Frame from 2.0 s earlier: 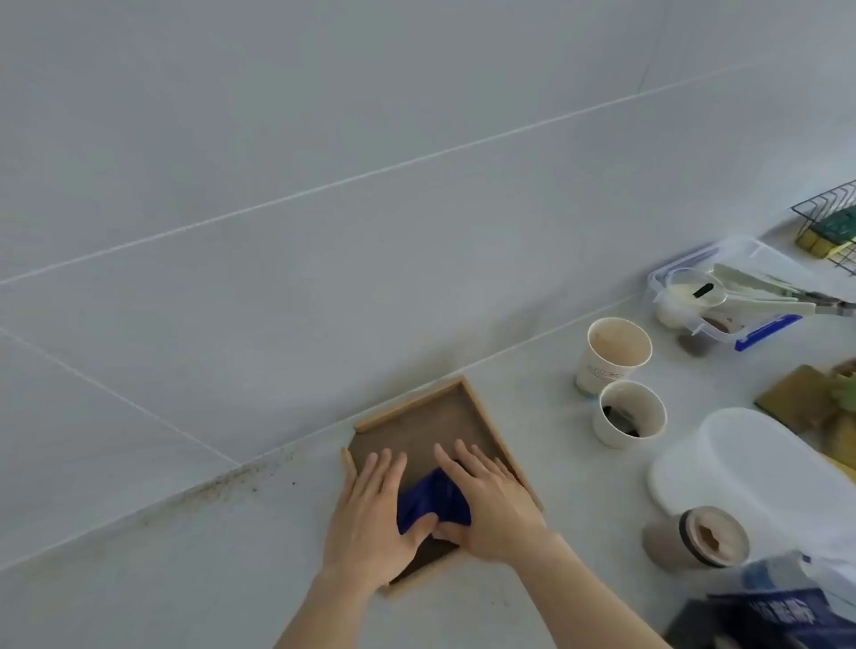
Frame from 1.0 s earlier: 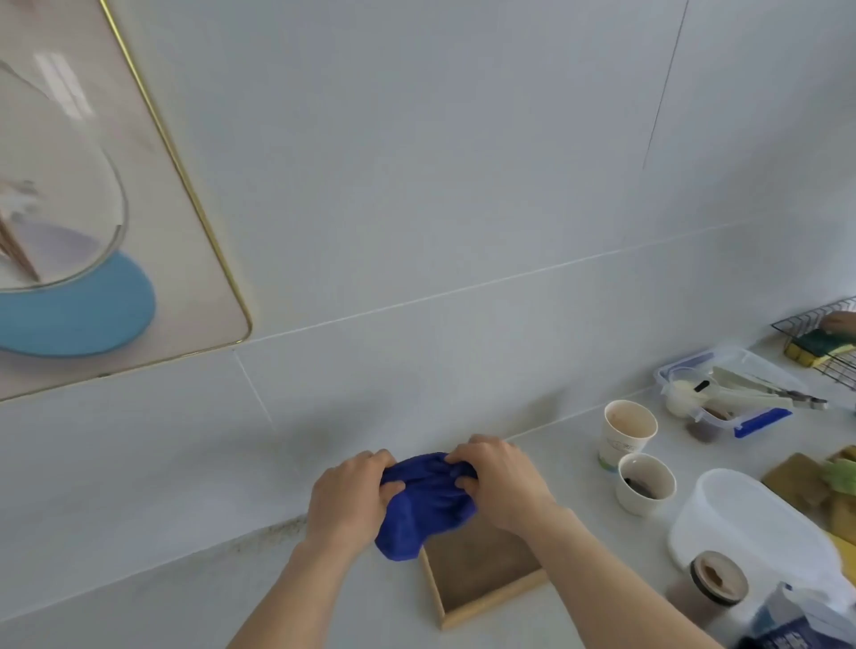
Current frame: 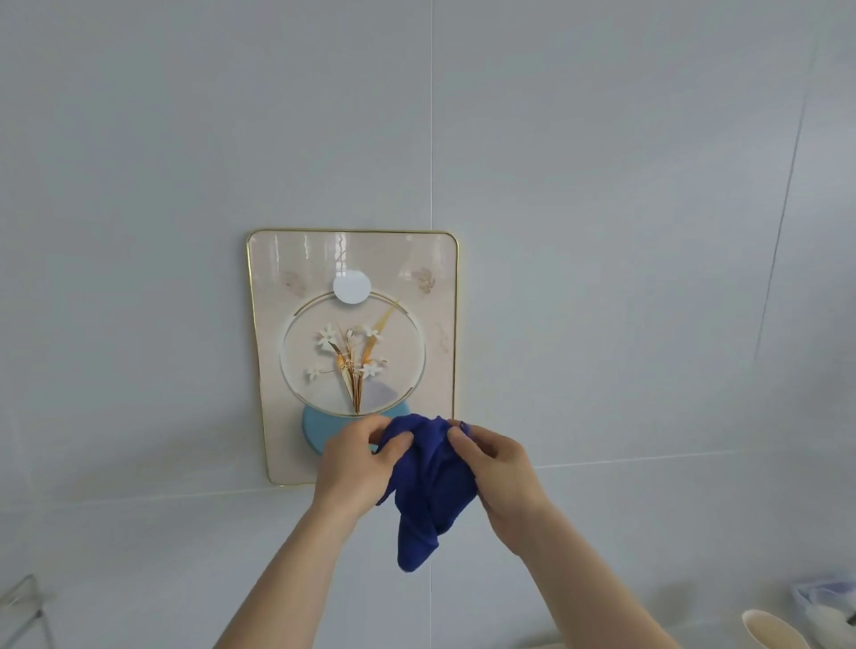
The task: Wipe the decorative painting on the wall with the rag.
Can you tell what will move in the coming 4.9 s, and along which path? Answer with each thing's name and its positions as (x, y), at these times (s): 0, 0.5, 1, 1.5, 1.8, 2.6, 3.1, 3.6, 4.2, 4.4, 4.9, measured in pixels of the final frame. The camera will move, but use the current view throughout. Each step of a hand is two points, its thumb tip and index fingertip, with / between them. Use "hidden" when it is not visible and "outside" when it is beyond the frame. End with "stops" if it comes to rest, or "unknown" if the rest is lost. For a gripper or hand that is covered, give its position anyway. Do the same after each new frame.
blue rag: (428, 482) (440, 460) (446, 306) (428, 317) (425, 316) (427, 385) (451, 359) (404, 258) (415, 275) (421, 296) (430, 328)
left hand: (405, 428)/(404, 430) (439, 426)/(441, 400) (404, 340)/(394, 312) (398, 330)/(388, 293) stops
right hand: (454, 433)/(437, 438) (436, 410)/(425, 425) (443, 312)/(456, 281) (419, 322)/(435, 293) (429, 314)/(432, 297) (435, 383)/(433, 369) (464, 331)/(466, 308) (410, 247)/(407, 224) (409, 273)/(408, 255) (413, 296)/(413, 277) (422, 330)/(421, 311)

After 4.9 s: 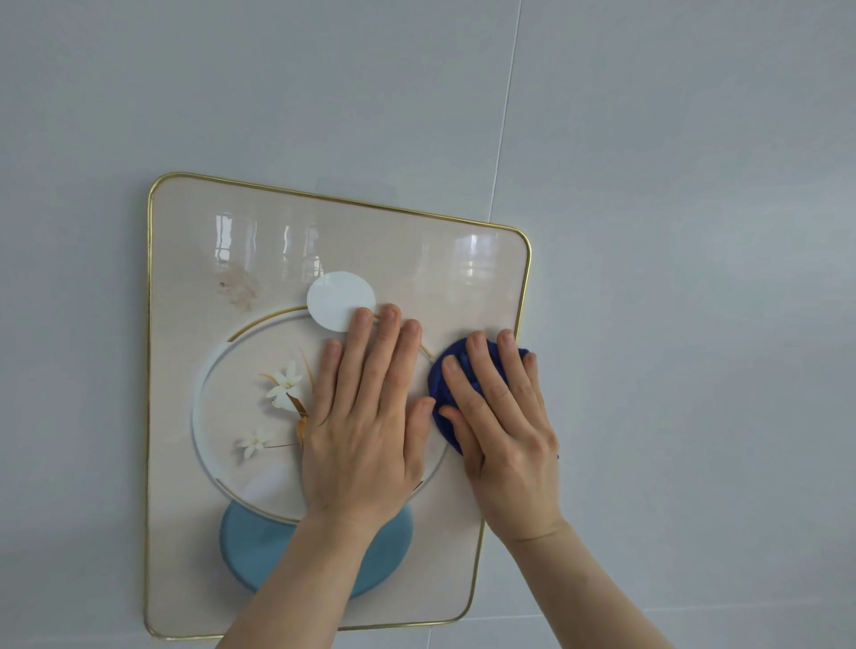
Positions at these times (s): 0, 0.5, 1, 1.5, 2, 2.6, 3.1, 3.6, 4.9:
blue rag: (468, 384) (475, 418) (509, 531) (448, 453) (237, 272) (240, 272) (241, 284) (248, 336) (279, 473)
left hand: (419, 386)/(400, 321) (416, 388)/(401, 320) (411, 394)/(400, 320) (302, 369)/(286, 279) (190, 323)/(163, 242) (170, 319)/(168, 247) (168, 318)/(166, 249) stops
right hand: (456, 388)/(455, 352) (475, 424)/(467, 393) (530, 498)/(510, 457) (478, 398)/(469, 354) (252, 217)/(232, 187) (207, 238)/(223, 197) (213, 258)/(217, 221) (219, 327)/(215, 289) (270, 487)/(235, 451)

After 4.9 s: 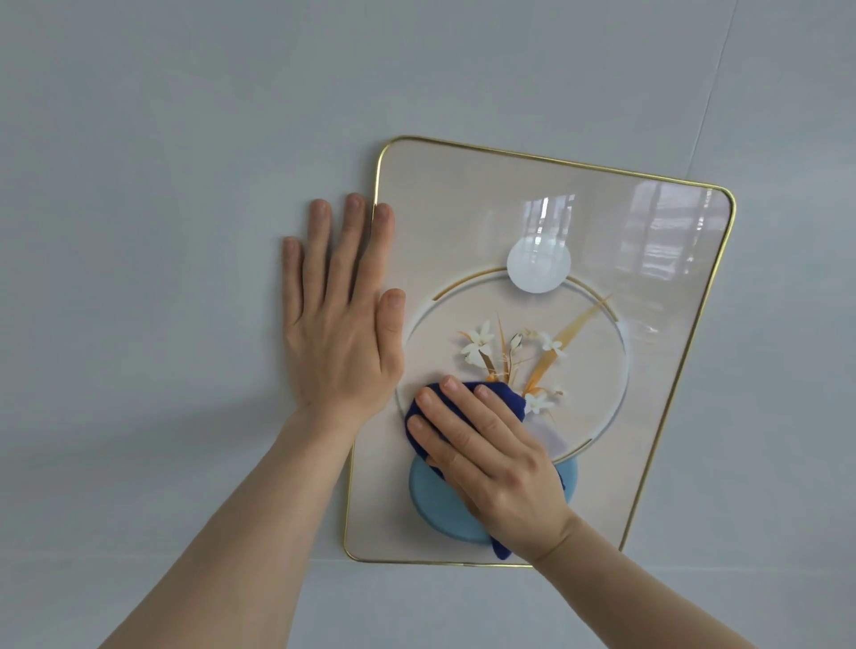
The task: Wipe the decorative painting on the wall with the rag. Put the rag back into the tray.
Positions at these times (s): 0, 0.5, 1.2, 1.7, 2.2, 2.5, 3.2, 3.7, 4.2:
blue rag: (461, 426) (473, 489) outside outside outside outside outside outside outside
left hand: (386, 282)/(371, 210) (385, 283)/(369, 210) (379, 427)/(362, 359) outside outside outside outside outside outside
right hand: (447, 438)/(426, 404) (447, 515)/(413, 490) (490, 615)/(458, 618) (593, 629)/(586, 609) outside outside outside outside outside

